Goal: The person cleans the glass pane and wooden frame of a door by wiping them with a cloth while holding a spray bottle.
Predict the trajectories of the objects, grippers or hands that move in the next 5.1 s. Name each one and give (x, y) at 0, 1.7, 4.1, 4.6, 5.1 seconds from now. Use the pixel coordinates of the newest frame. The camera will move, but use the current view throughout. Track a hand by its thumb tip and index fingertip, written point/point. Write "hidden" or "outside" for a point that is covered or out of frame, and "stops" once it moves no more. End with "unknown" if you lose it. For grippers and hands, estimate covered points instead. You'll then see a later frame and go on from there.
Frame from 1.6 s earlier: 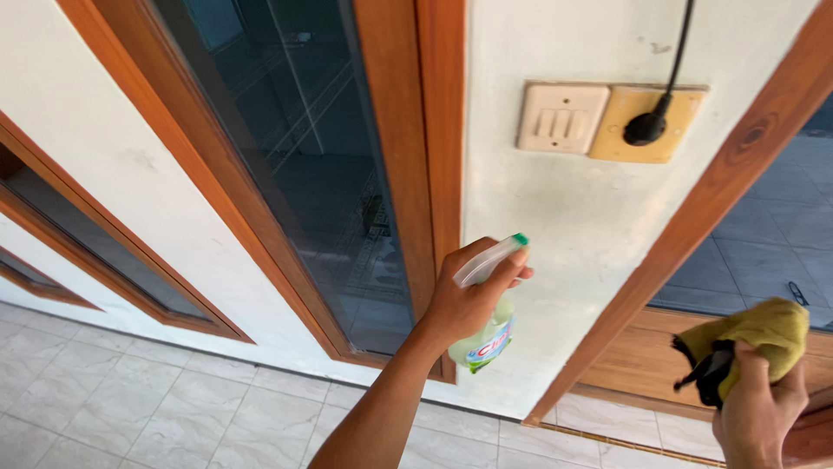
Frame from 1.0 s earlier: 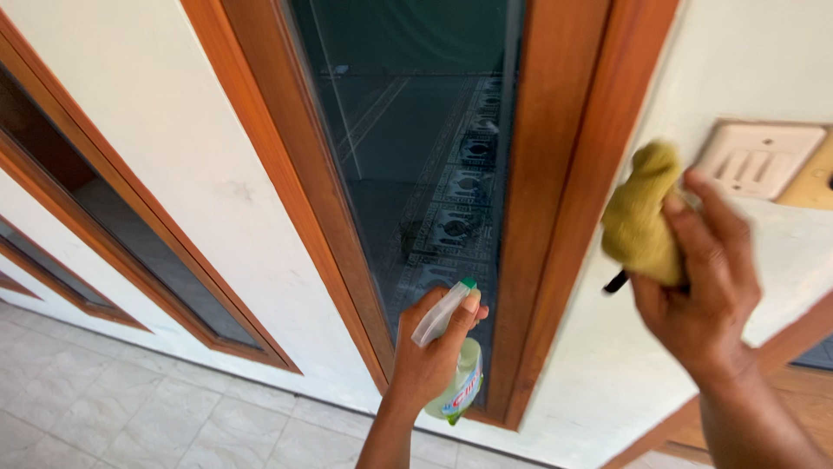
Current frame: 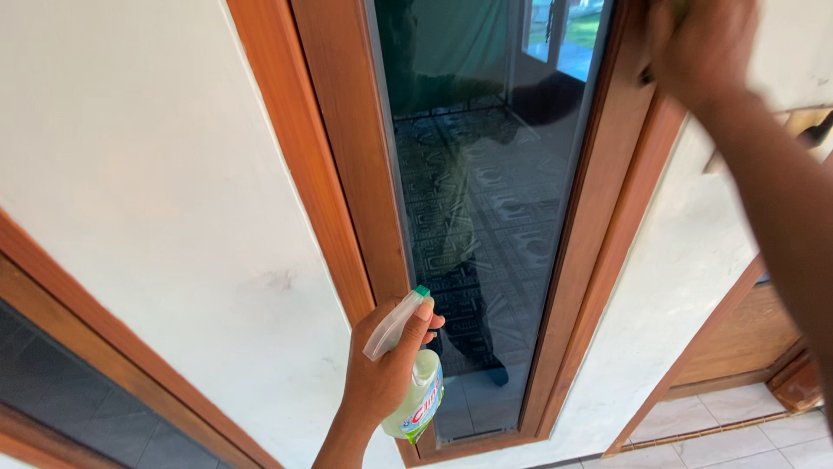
clear Cling spray bottle: (413, 378) (512, 123) (347, 161) stops
yellow cloth with black trim: (670, 16) hidden outside outside outside
left hand: (427, 304)/(436, 309) outside/(527, 0) (354, 14)/(360, 61) (347, 13)/(356, 57) (343, 9)/(350, 50)

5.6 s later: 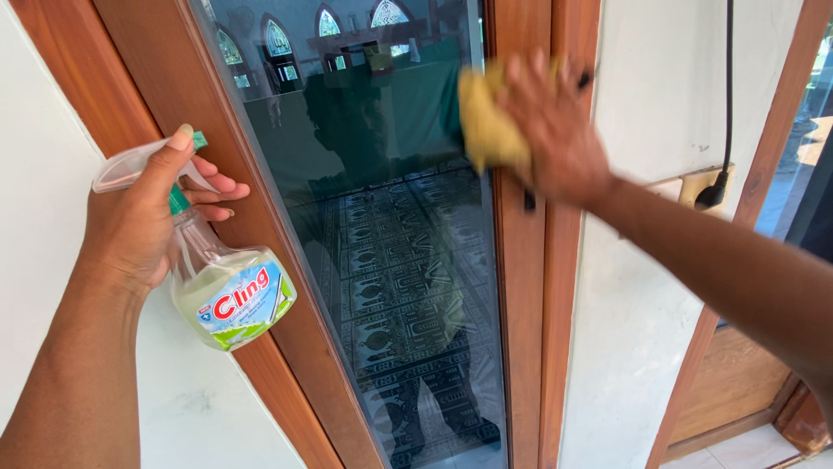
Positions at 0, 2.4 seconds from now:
yellow cloth with black trim: (508, 115) (379, 100)
left hand: (186, 129)/(207, 162) (163, 132)/(197, 161)
right hand: (495, 164)/(498, 94) (386, 183)/(368, 114)

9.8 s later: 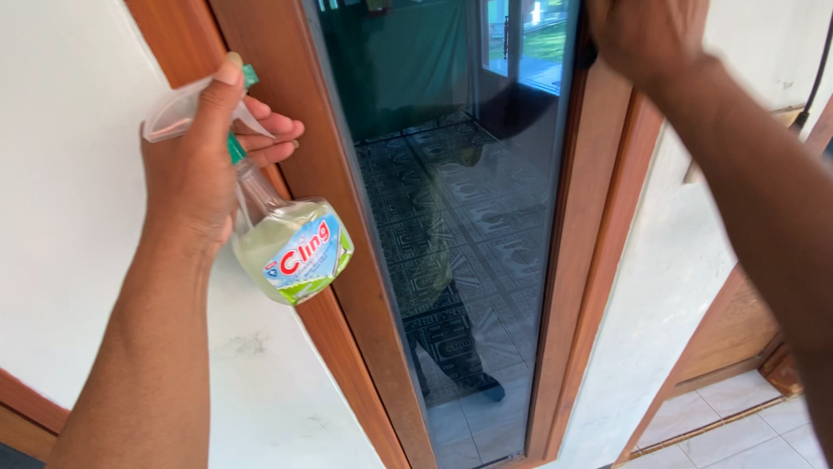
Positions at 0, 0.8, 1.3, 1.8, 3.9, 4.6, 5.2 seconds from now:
clear Cling spray bottle: (273, 216) (401, 342) (388, 352) (326, 372) (287, 430) (258, 461) (258, 461)
yellow cloth with black trim: (558, 142) (573, 32) (555, 240) (409, 189) hidden hidden (240, 141)
left hand: (232, 66)/(259, 102) (368, 268)/(379, 279) (363, 287)/(373, 297) (305, 307)/(315, 307) (264, 359)/(282, 360) (231, 387)/(252, 387) (236, 384)/(257, 393)
right hand: (592, 11)/outside (537, 94)/(568, 15) (531, 268)/(550, 219) (400, 235)/(398, 173) unknown

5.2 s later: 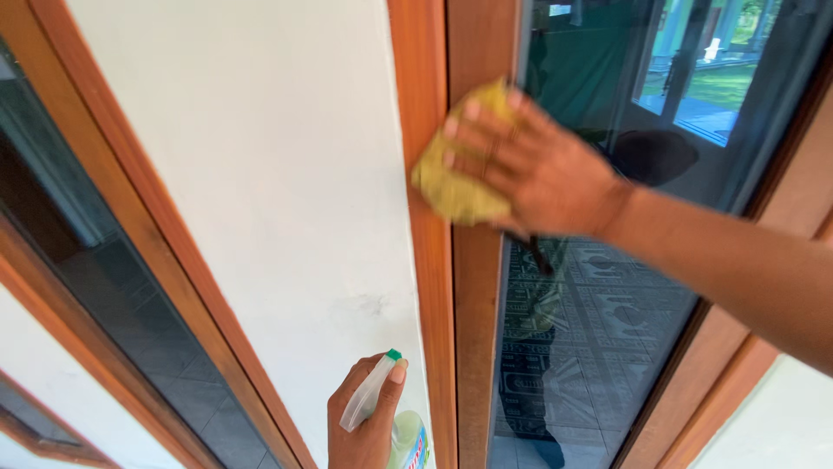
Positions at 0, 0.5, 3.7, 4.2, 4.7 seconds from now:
clear Cling spray bottle: (400, 433) (386, 437) (350, 212) (389, 290) (398, 289)
yellow cloth with black trim: (471, 156) (407, 58) hidden (481, 310) (595, 38)
left hand: (399, 358)/(403, 371) (387, 357)/(389, 366) (359, 94)/(378, 128) (404, 203)/(415, 229) (396, 197)/(409, 223)
right hand: (489, 229)/(448, 160) (409, 101)/(426, 39) unknown

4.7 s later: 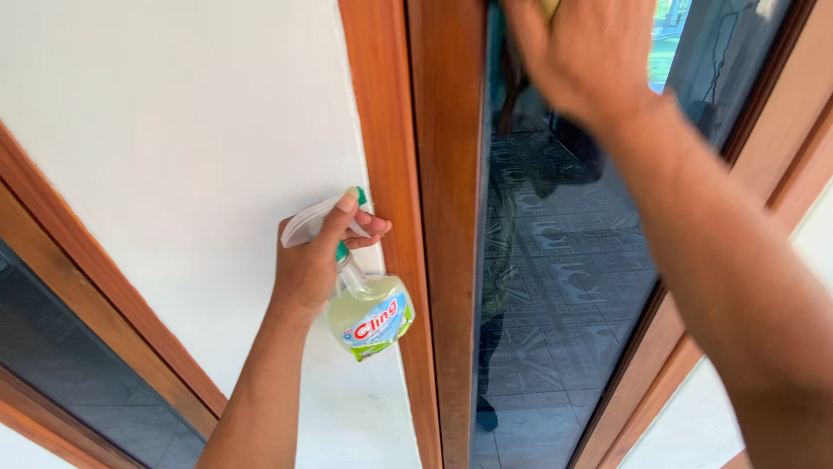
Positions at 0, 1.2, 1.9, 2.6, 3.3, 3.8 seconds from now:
clear Cling spray bottle: (362, 292) (321, 361) (315, 364) (320, 363) (323, 367) (320, 380)
yellow cloth with black trim: (547, 8) (435, 308) (421, 262) (424, 199) (435, 185) (416, 292)
left hand: (350, 193)/(367, 219) (326, 291)/(341, 305) (311, 298)/(331, 311) (317, 297)/(337, 312) (324, 299)/(342, 316) (319, 316)/(338, 325)
right hand: (508, 27)/(535, 2) (420, 332)/(427, 289) (393, 301)/(419, 250) (394, 246)/(420, 186) (403, 240)/(426, 176) (445, 328)/(395, 285)

